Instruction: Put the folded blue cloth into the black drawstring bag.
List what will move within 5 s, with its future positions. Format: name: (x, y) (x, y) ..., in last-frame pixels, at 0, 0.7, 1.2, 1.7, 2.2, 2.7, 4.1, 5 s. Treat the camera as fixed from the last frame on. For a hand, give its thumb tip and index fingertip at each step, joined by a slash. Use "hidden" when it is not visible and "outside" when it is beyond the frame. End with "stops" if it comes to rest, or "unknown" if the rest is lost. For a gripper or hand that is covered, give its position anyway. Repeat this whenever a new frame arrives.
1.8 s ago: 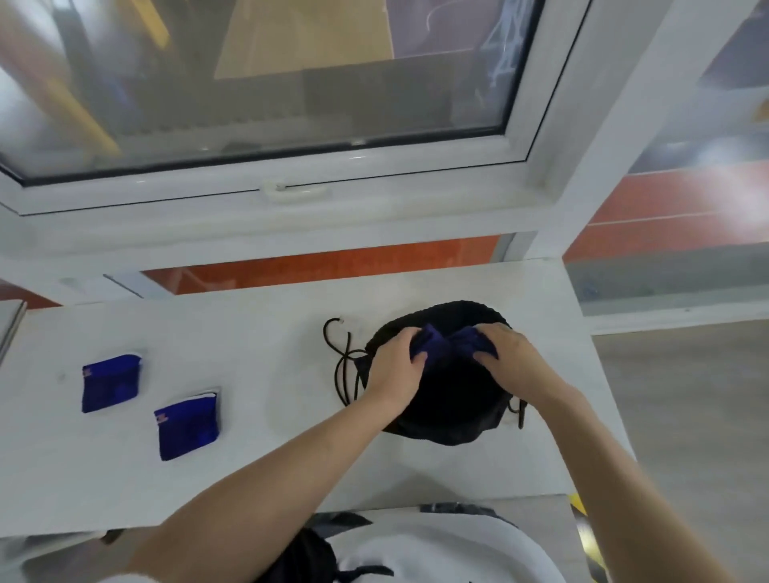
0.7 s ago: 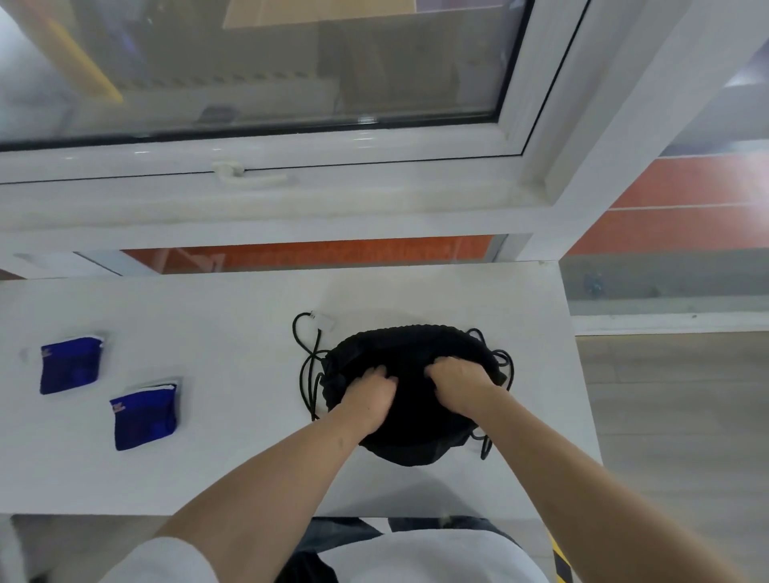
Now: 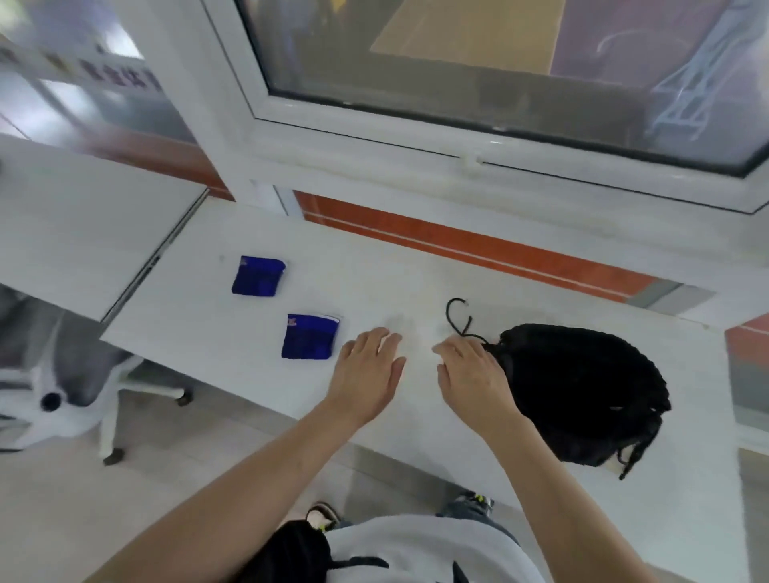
folded blue cloth: (258, 276) (258, 276) (258, 276) (270, 277) (268, 297) (297, 317) (561, 345) (574, 358)
folded blue cloth with white edge: (310, 337) (310, 337) (310, 337) (305, 336) (298, 324) (326, 339) (635, 371) (600, 387)
left hand: (398, 356)/(395, 339) (249, 346)/(252, 332) (242, 310)/(248, 300) (259, 273)/(267, 254) (266, 293)/(260, 273) (291, 301)/(290, 297) (541, 343)/(542, 333) (554, 365)/(557, 350)
right hand: (445, 367)/(440, 352) (310, 349)/(309, 335) (305, 345)/(317, 310) (306, 340)/(323, 324) (308, 324)/(320, 320) (344, 345)/(352, 342) (665, 387)/(657, 370) (620, 390)/(601, 386)

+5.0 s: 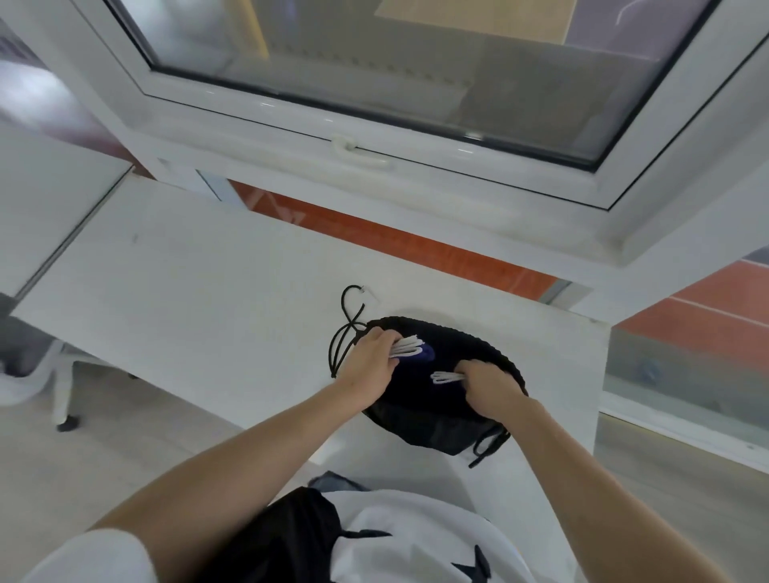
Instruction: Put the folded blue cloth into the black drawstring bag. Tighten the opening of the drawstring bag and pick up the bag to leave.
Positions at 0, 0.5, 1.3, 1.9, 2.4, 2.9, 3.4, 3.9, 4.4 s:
black drawstring bag: (439, 394) (439, 394) (439, 384) (431, 389) (429, 390) (433, 342) (427, 358) stops
folded blue cloth: (412, 351) (425, 353) (400, 361) (396, 374) (396, 374) hidden hidden hidden hidden
folded blue cloth with white edge: (447, 380) (457, 381) (474, 382) (442, 378) (455, 384) hidden hidden hidden hidden
left hand: (395, 357)/(402, 343) (413, 355)/(419, 340) (380, 328)/(374, 341) (370, 338)/(373, 335) (378, 329)/(370, 344) (343, 251)/(347, 275) (341, 291)/(340, 302) (319, 271)/(318, 289) (347, 299)/(347, 302)
right hand: (469, 383)/(457, 379) (421, 366)/(425, 325) (421, 369)/(419, 360) (463, 362)/(462, 352) (501, 401)/(492, 406) (533, 323)/(523, 340) (542, 349)/(528, 359) (518, 363)/(541, 391) (527, 371)/(541, 392)

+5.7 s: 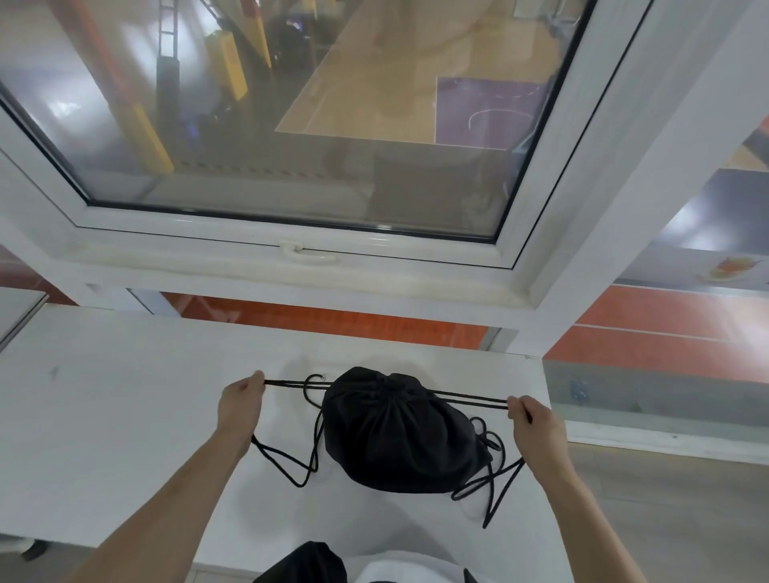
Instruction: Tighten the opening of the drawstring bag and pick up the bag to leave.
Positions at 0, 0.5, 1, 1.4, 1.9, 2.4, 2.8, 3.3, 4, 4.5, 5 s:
black drawstring bag: (401, 432) (381, 433) (375, 449) (372, 481) outside hidden hidden hidden hidden hidden hidden
left hand: (261, 375)/(262, 395) (301, 412)/(308, 416) (296, 434)/(297, 418) (241, 490)/(238, 470) outside unknown
right hand: (516, 402)/(522, 428) (393, 398)/(399, 378) (374, 416)/(378, 384) (324, 436)/(330, 405) outside unknown

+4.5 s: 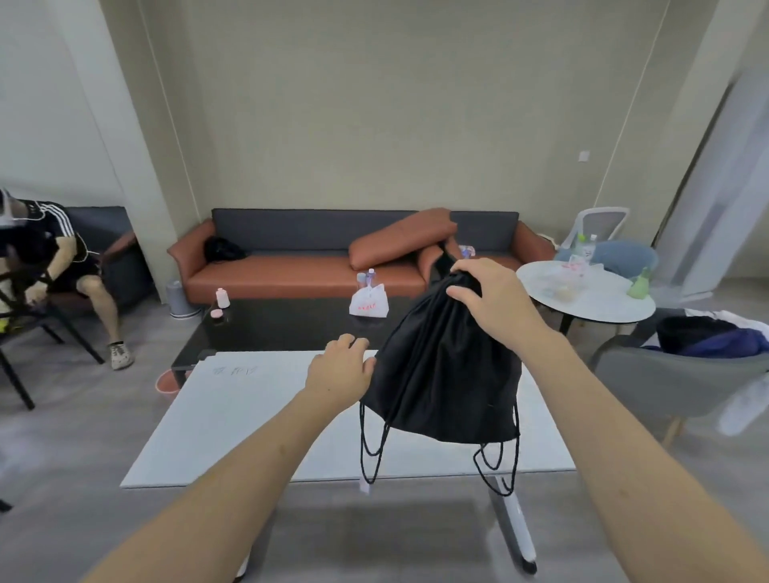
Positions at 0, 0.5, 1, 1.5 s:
black drawstring bag: (445, 367) (449, 313) (434, 366) (437, 364)
left hand: (370, 357)/(364, 346) (397, 307)/(391, 301) (405, 314)/(399, 310) (412, 315)/(405, 311)
right hand: (452, 290)/(453, 275) (449, 267)/(449, 259) (435, 339)/(433, 335) (438, 338)/(438, 328)

